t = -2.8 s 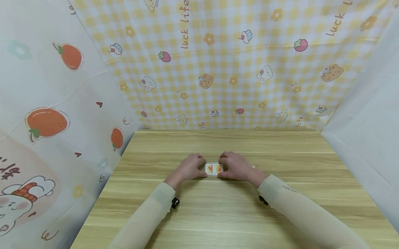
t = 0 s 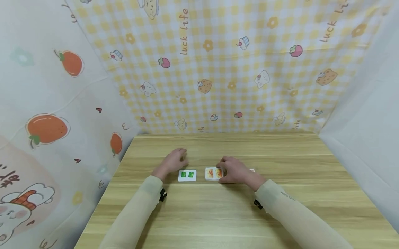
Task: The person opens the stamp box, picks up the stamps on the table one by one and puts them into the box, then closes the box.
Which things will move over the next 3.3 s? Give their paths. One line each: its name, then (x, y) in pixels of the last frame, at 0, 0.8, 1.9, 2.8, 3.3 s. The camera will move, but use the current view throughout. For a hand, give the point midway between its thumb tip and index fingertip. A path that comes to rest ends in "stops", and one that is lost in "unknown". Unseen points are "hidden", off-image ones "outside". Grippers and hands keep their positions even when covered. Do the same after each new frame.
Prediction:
left hand: (185, 156) (188, 158) (179, 168) (180, 176) (181, 180)

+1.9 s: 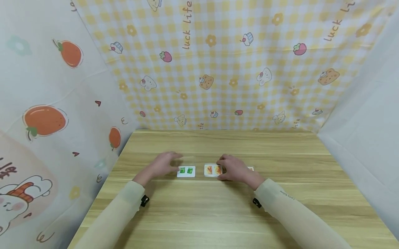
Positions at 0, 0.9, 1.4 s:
left hand: (178, 164) (179, 172) (179, 176)

